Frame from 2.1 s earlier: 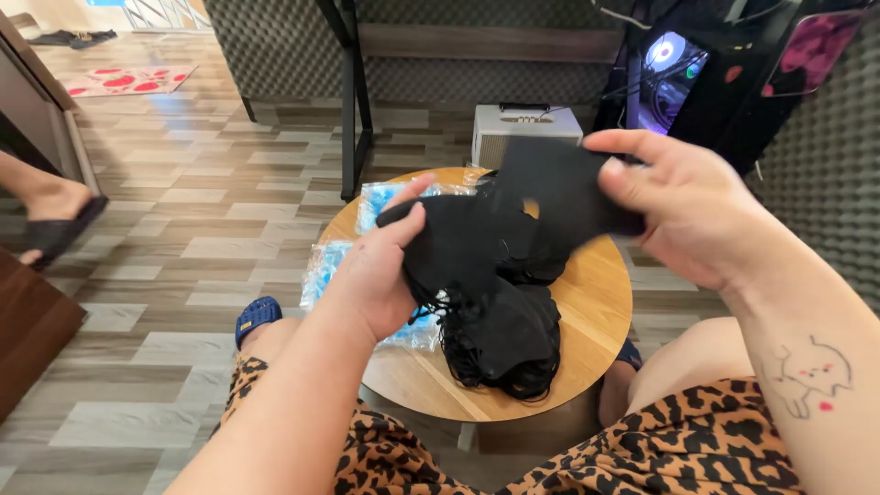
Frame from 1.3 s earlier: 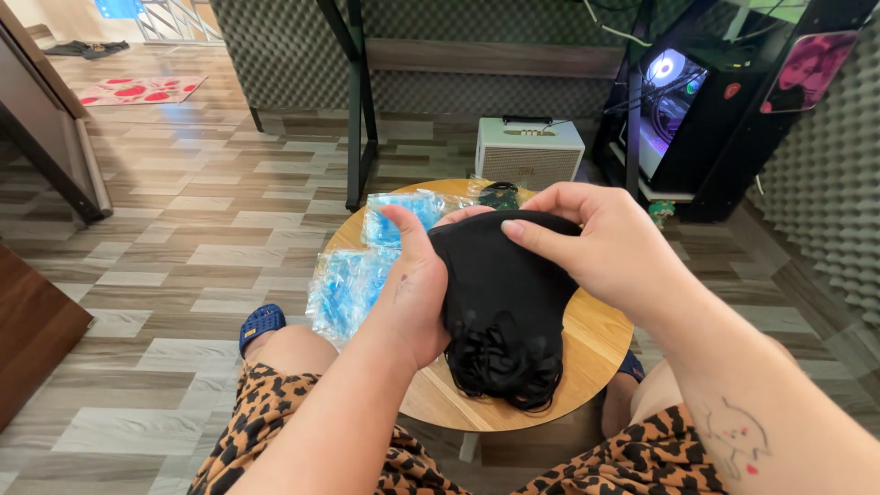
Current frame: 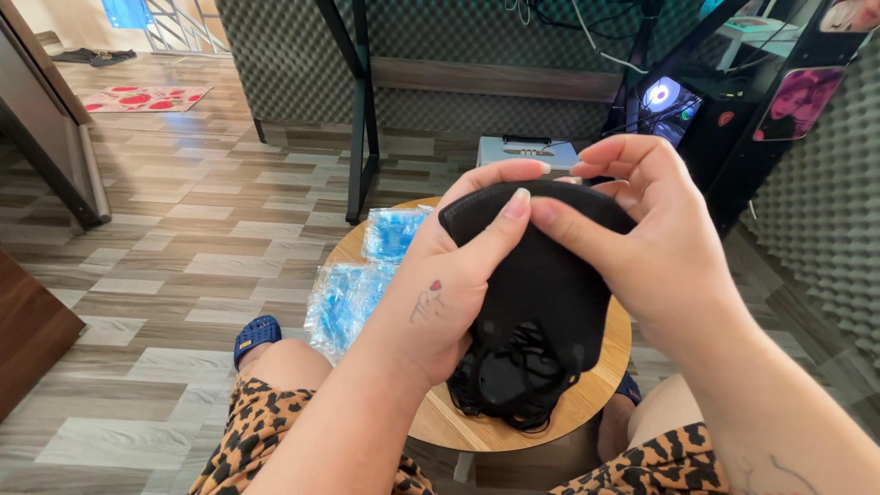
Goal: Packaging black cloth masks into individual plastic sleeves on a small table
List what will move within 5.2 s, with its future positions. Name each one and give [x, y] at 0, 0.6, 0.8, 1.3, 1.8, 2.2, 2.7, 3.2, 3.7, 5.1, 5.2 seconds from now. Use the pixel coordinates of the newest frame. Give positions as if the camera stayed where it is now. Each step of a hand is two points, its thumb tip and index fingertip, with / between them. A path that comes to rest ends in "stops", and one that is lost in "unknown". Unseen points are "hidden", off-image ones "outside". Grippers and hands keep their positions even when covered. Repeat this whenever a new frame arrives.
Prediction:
stack of black cloth masks: [533, 268] [534, 272] [528, 276] [461, 321] [432, 349] [431, 349] [433, 351] [437, 347] [457, 364] [469, 356] [466, 351]
black cloth mask: hidden hidden hidden hidden [505, 350] [505, 348] [507, 347] [520, 316] [464, 357] hidden hidden
left hand: [526, 200]/[539, 172] [504, 205]/[515, 186] [501, 223]/[527, 222] [435, 274]/[450, 265] [404, 314]/[419, 305] [403, 314]/[415, 305] [407, 314]/[419, 306] [410, 308]/[422, 293] [413, 301]/[458, 301] [443, 300]/[462, 294] [437, 295]/[459, 289]
right hand: [535, 208]/[579, 165] [556, 208]/[548, 195] [546, 215]/[546, 198] [509, 289]/[507, 290] [517, 370]/[528, 337] [522, 375]/[541, 353] [523, 352]/[540, 345] [545, 285]/[527, 273] [445, 320]/[448, 312] [483, 325]/[495, 311] [492, 322]/[502, 306]

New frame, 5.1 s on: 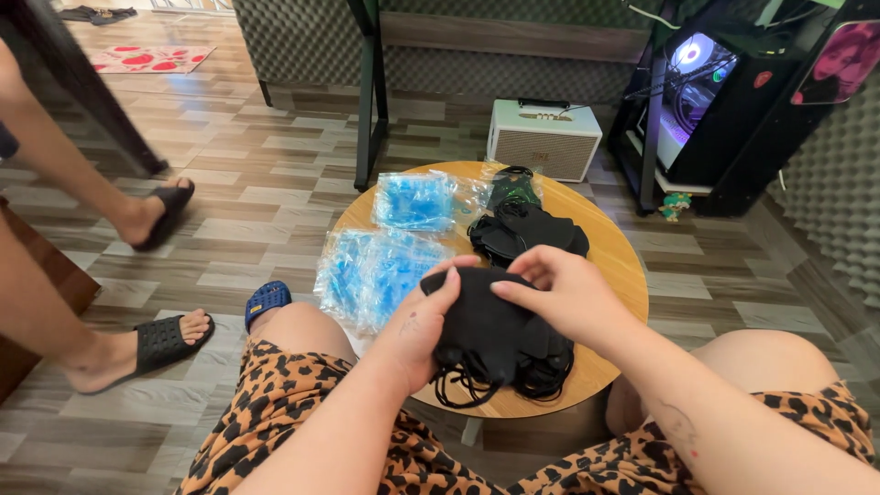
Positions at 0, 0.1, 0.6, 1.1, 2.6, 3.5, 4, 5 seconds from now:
stack of black cloth masks: [484, 323] [480, 318] [484, 317] [497, 323] [488, 315] [446, 298] [464, 326] [484, 327]
black cloth mask: hidden hidden hidden hidden hidden [517, 304] [504, 297] [487, 321]
left hand: [458, 264]/[478, 258] [452, 259]/[475, 253] [474, 272]/[482, 260] [485, 276]/[489, 258] [472, 266]/[488, 252] [415, 261]/[424, 248] [457, 274]/[462, 266] [398, 265]/[477, 261]
right hand: [499, 291]/[511, 278] [508, 289]/[519, 273] [511, 280]/[509, 262] [519, 268]/[502, 271] [518, 261]/[504, 271] [523, 298]/[545, 298] [492, 266]/[486, 257] [475, 289]/[481, 284]

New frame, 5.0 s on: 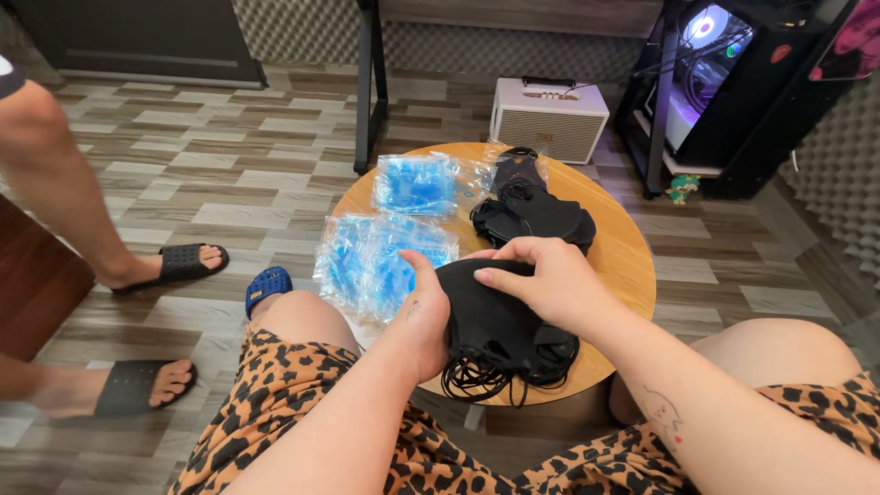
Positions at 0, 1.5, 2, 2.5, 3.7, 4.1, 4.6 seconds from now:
stack of black cloth masks: [488, 316] [492, 313] [493, 314] [494, 318] [526, 288] [525, 290] [523, 297]
clear plastic sleeve: [385, 264] [385, 264] [385, 264] [385, 264] [385, 264] [441, 253] [440, 242]
left hand: [398, 251]/[481, 247] [473, 249]/[491, 254] [476, 251]/[485, 257] [477, 246]/[493, 259] [426, 325]/[404, 302] [421, 334]/[411, 319] [410, 266]/[403, 277]
right hand: [479, 276]/[484, 271] [506, 261]/[500, 262] [504, 264]/[500, 258] [505, 266]/[499, 261] [531, 259]/[547, 274] [537, 261]/[549, 273] [527, 274]/[545, 284]

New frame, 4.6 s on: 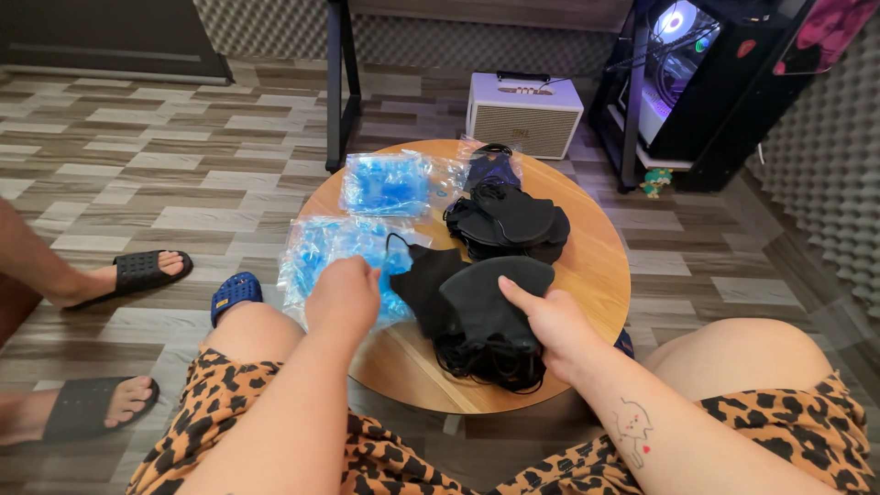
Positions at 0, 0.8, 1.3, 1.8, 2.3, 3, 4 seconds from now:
stack of black cloth masks: [492, 302] [442, 311] [511, 313] [451, 395] [447, 404] [440, 407] [504, 259]
clear plastic sleeve: [357, 268] [338, 278] [369, 300] [356, 298] [335, 275] [214, 165] [411, 214]
left hand: [376, 273]/[369, 284] [390, 292]/[387, 300] [335, 239]/[334, 245] [339, 237]/[338, 242] [273, 206]/[285, 211] [175, 137]/[197, 143] [373, 161]/[392, 170]
right hand: [494, 279]/[515, 287] [446, 315]/[466, 307] [512, 302]/[527, 297] [431, 390]/[428, 362] [424, 400]/[426, 381] [422, 397]/[424, 380] [501, 236]/[489, 232]

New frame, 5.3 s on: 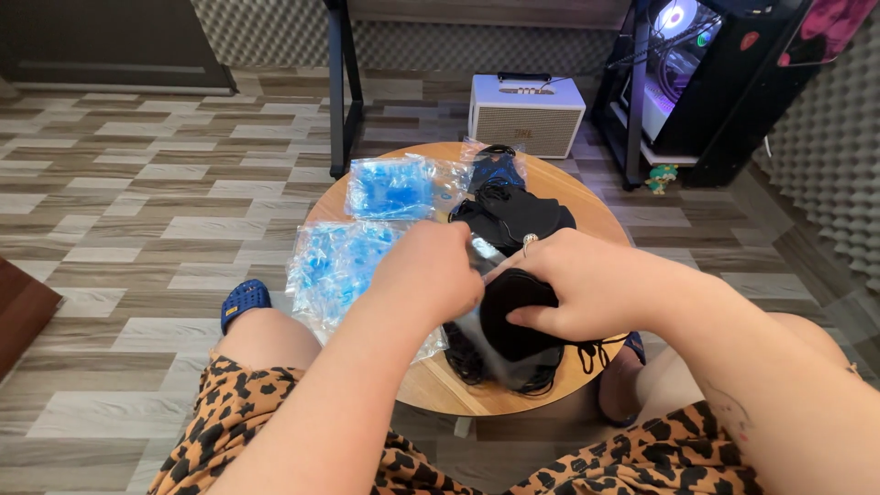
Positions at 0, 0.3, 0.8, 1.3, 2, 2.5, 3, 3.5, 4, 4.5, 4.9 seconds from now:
stack of black cloth masks: [523, 313] [531, 308] [542, 294] [565, 257] [561, 238] [550, 237] [536, 269] [534, 275] [551, 298] [521, 269] [522, 278]
clear plastic sleeve: [492, 309] [485, 307] [487, 296] [492, 270] [489, 258] [491, 267] [487, 270] [492, 262] [466, 189] [518, 251] [536, 276]
left hand: [470, 278]/[462, 256] [465, 262]/[466, 265] [456, 254]/[457, 253] [468, 240]/[473, 214] [453, 232]/[486, 206] [471, 237]/[494, 235] [467, 239]/[473, 250] [509, 241]/[526, 247] [584, 217]/[612, 167] [476, 233]/[479, 211] [527, 259]/[532, 260]
right hand: [507, 316]/[504, 306] [517, 312]/[518, 303] [525, 287]/[549, 289] [542, 243]/[558, 254] [548, 223]/[534, 219] [536, 233]/[540, 228] [525, 268]/[510, 244] [529, 258]/[505, 249] [555, 254]/[548, 249] [558, 260]/[544, 242] [553, 258]/[548, 253]

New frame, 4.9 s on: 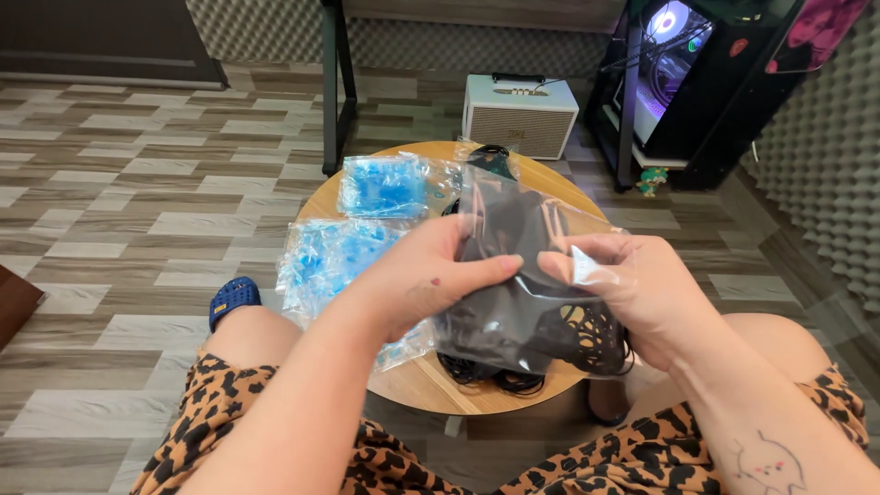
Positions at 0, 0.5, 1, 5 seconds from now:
stack of black cloth masks: [516, 278] [507, 281] [470, 224] hidden
clear plastic sleeve: [529, 275] [526, 282] [470, 210] hidden
left hand: [520, 259]/[525, 259] [518, 270]/[529, 274] [456, 201]/[455, 199] [508, 337]/[508, 356]
right hand: [546, 258]/[541, 253] [556, 275]/[552, 262] [644, 209]/[638, 206] unknown

